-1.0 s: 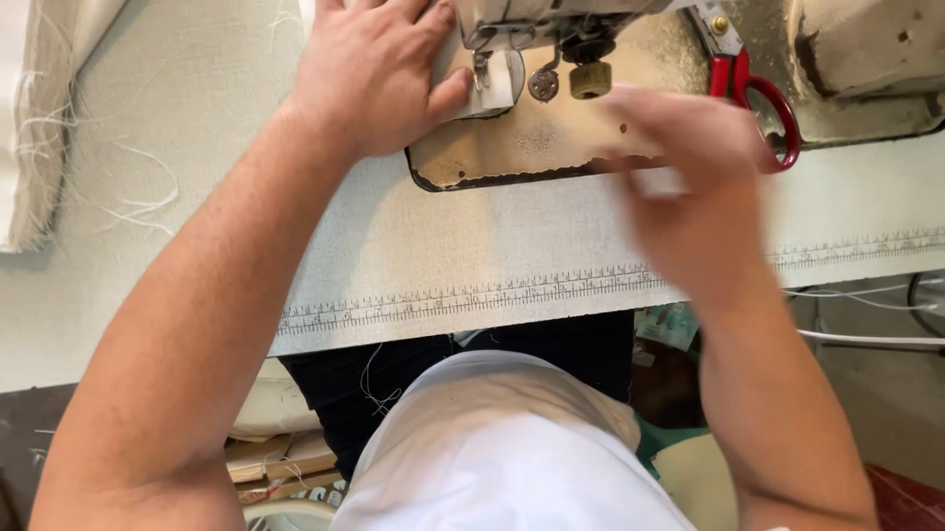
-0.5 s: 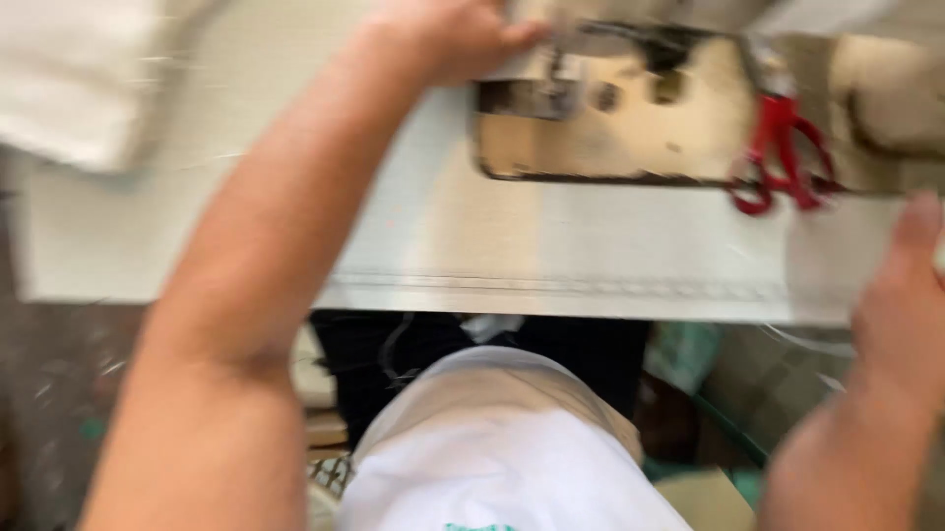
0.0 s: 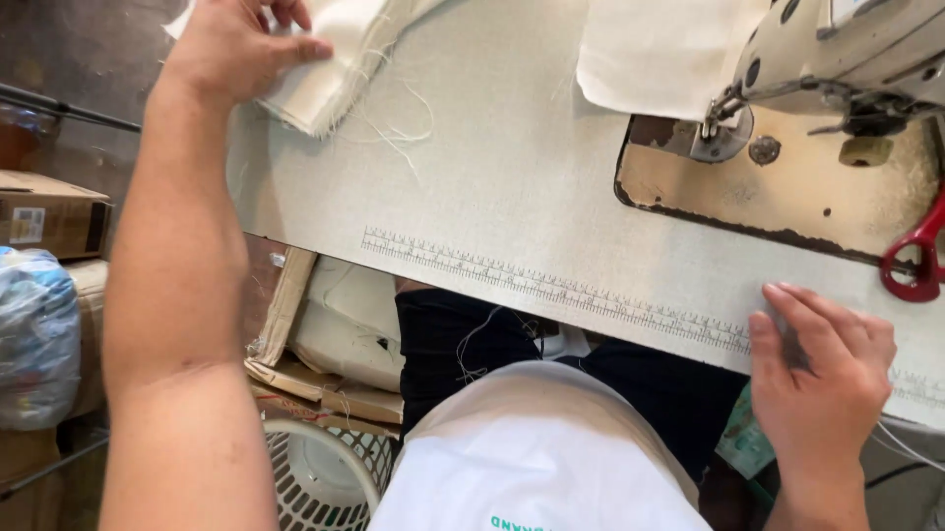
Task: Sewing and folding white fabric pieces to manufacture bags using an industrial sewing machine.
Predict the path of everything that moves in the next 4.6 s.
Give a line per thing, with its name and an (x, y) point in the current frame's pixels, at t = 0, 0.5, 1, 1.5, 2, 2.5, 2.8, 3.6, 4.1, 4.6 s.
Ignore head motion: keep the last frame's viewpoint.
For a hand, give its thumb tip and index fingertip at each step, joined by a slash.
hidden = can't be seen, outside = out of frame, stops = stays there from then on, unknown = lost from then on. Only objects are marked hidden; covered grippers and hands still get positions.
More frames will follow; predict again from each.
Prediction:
white fabric piece: (317, 52) (552, 252) (606, 284) (628, 330) (601, 305) (630, 290) (609, 282) (603, 269) (593, 292) (559, 276)
left hand: (329, 49)/(300, 35) (535, 175)/(517, 125) (520, 190)/(484, 118) (498, 288)/(486, 288) (472, 195)/(459, 200) (497, 142)/(496, 164) (491, 169)/(481, 178) (477, 140)/(480, 139) (450, 144)/(454, 176) (579, 203)/(523, 149)
right hand: (760, 307)/(773, 291) (759, 321)/(764, 298) (714, 338)/(728, 310) (705, 286)/(721, 277) (695, 318)/(743, 308) (839, 281)/(815, 292) (781, 319)/(790, 309) (824, 302)/(811, 298) (802, 305)/(798, 329) (657, 414)/(674, 440)

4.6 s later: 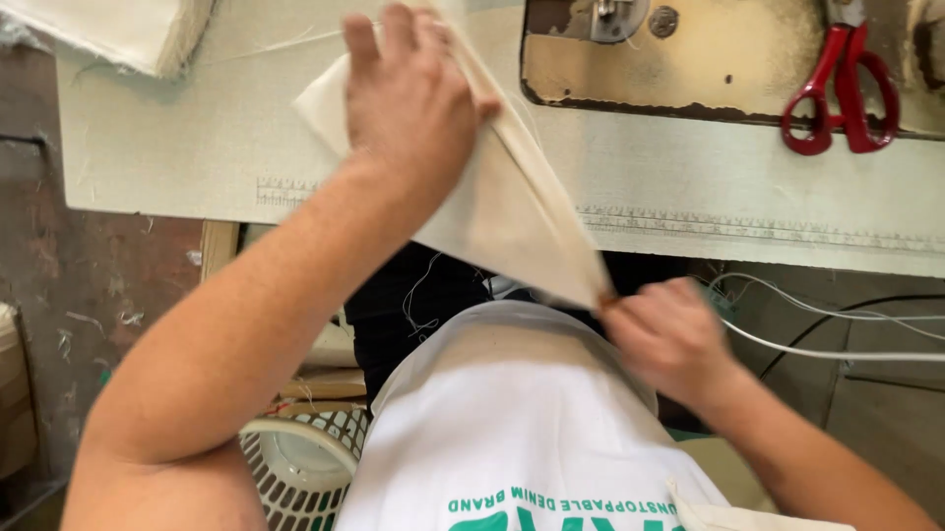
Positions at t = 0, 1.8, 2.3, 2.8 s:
white fabric piece: (480, 184) (526, 136) (517, 135) (521, 155)
left hand: (492, 111)/(423, 62) (607, 121)/(612, 18) (548, 297)/(526, 272) (565, 292)/(558, 292)
right hand: (605, 311)/(624, 332) outside (613, 150)/(632, 110) (853, 102)/(875, 81)

